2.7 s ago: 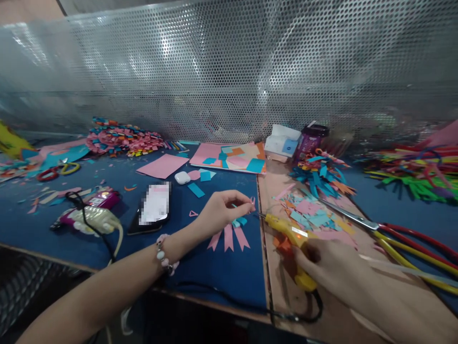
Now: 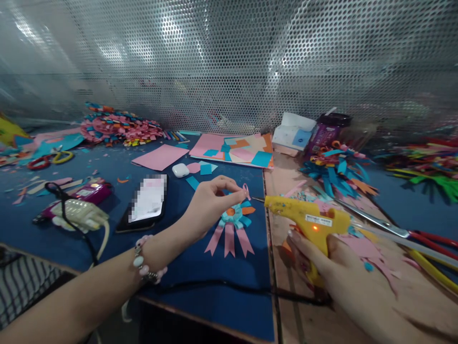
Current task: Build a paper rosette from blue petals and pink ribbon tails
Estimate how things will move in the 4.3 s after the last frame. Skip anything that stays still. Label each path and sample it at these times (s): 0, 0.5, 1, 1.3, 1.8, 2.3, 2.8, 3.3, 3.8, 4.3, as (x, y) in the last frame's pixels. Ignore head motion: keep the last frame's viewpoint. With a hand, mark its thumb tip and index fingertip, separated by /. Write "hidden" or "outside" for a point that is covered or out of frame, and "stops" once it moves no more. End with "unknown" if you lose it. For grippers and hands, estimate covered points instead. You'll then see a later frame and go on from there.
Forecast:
yellow hot glue gun: (311, 226) (313, 226) (317, 226) (304, 236) (320, 276) stops
small pink paper loop: (246, 192) (245, 191) (240, 179) (246, 186) (266, 214) (268, 219) (265, 214) stops
left hand: (247, 194)/(243, 199) (246, 193)/(242, 197) (239, 182)/(238, 186) (244, 188)/(242, 191) (264, 219)/(261, 218) (264, 222)/(261, 223) (262, 213)/(260, 219) stops
right hand: (288, 227)/(311, 254) (291, 229)/(316, 259) (302, 225)/(336, 259) (295, 236)/(329, 267) (284, 215)/(278, 228) (273, 214)/(271, 223) (273, 214)/(270, 222) (271, 213)/(269, 219) (271, 213)/(268, 219) (271, 214)/(271, 223)

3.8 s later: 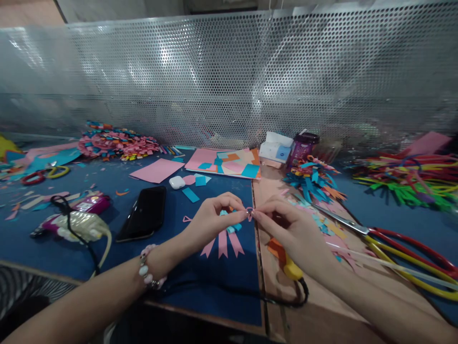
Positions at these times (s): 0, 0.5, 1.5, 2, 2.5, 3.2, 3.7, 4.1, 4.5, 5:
small pink paper loop: (250, 213) (250, 214) (251, 214) (251, 213) (250, 214) (249, 215) (249, 215) (249, 214) (254, 224) (259, 231)
left hand: (249, 214)/(247, 219) (249, 213)/(246, 218) (250, 213)/(248, 218) (250, 215)/(249, 218) (250, 218)/(249, 219) (249, 217)/(247, 220) (249, 216)/(247, 219) (249, 217)/(248, 220) (253, 227)/(249, 230) (254, 227)/(256, 239)
right hand: (255, 213)/(253, 219) (254, 214)/(255, 223) (254, 215)/(254, 220) (254, 214)/(253, 218) (254, 215)/(253, 221) (253, 218)/(252, 220) (253, 218)/(252, 220) (256, 218)/(252, 220) (273, 231)/(263, 222) (274, 238)/(262, 229)

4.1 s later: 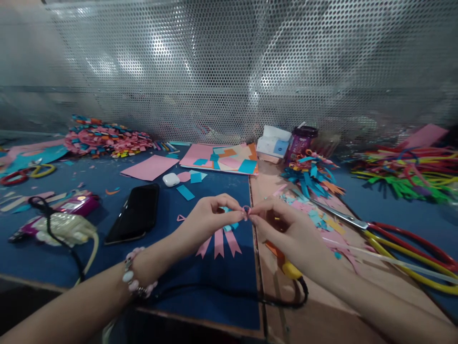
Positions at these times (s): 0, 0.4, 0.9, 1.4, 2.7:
small pink paper loop: (246, 212) (252, 223) (257, 231) (256, 225) (264, 249)
left hand: (246, 216)/(244, 219) (250, 227)/(246, 229) (251, 227)/(254, 240) (252, 225)/(250, 228) (251, 263)/(267, 263)
right hand: (253, 217)/(250, 219) (272, 230)/(260, 221) (273, 237)/(260, 229) (261, 227)/(253, 230) (274, 261)/(265, 249)

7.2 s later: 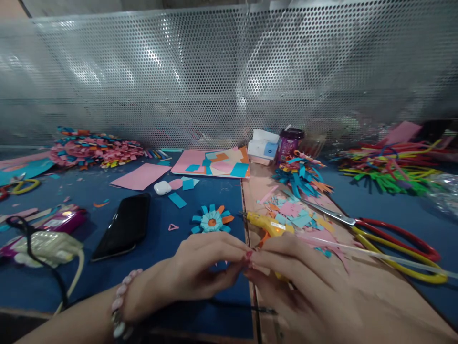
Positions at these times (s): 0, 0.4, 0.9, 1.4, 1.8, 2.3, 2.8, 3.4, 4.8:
small pink paper loop: (249, 257) (253, 252) (242, 227) (244, 235) (246, 233) (244, 234) (205, 189) (186, 196) (178, 219)
left hand: (240, 264)/(253, 265) (247, 245)/(255, 255) (245, 237)/(247, 240) (250, 242)/(251, 243) (245, 237)/(249, 233) (241, 236)/(244, 238) (202, 186)/(201, 190) (185, 194)/(185, 199) unknown
right hand: (256, 266)/(251, 258) (278, 278)/(252, 269) (260, 251)/(245, 235) (256, 232)/(248, 229) (252, 230)/(247, 233) (250, 233)/(246, 238) (263, 234)/(283, 252) (274, 245)/(292, 268) (279, 255)/(292, 267)

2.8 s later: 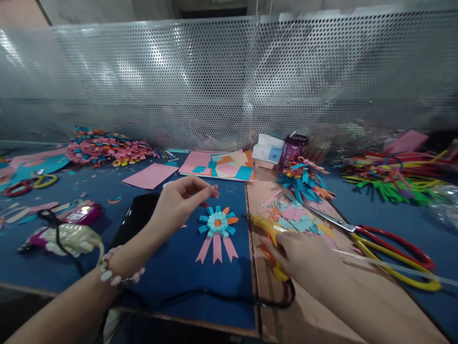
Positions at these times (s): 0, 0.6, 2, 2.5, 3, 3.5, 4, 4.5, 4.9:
yellow hot glue gun: (274, 239) (277, 240) (281, 238) (280, 239) (276, 243) (283, 261) stops
small pink paper loop: (215, 192) (196, 197) (187, 218) stops
thin pink paper strip: hidden hidden hidden hidden hidden (245, 241) (247, 247) (254, 252) (253, 254)
left hand: (213, 189)/(211, 193) (196, 195)/(194, 200) unknown
right hand: (266, 235)/(285, 254) (276, 247)/(292, 269) (280, 255)/(292, 268) (282, 255)/(293, 271) (286, 254)/(295, 268) (255, 245)/(252, 254) (256, 262)/(264, 267) (258, 256)/(255, 259) (260, 258)/(256, 259)

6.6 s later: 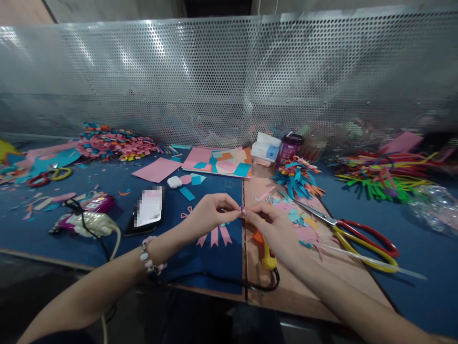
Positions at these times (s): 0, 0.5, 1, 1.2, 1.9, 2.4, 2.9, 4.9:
yellow hot glue gun: (266, 245) (266, 245) (266, 234) (265, 234) (276, 248) (274, 253) (273, 254) hidden
thin pink paper strip: (242, 210) (243, 210) (229, 198) (226, 195) (227, 201) (233, 211) stops
left hand: (242, 215)/(239, 213) (242, 215)/(239, 213) (230, 199)/(229, 194) (227, 197)/(225, 190) (226, 201)/(225, 193) (229, 212)/(231, 201) (230, 213)/(231, 203) (229, 209)/(228, 202)
right hand: (245, 210)/(243, 217) (245, 209)/(242, 215) (263, 233)/(282, 251) (265, 236)/(278, 250) (265, 247)/(266, 272) (259, 251)/(257, 269) (255, 254)/(259, 273) unknown

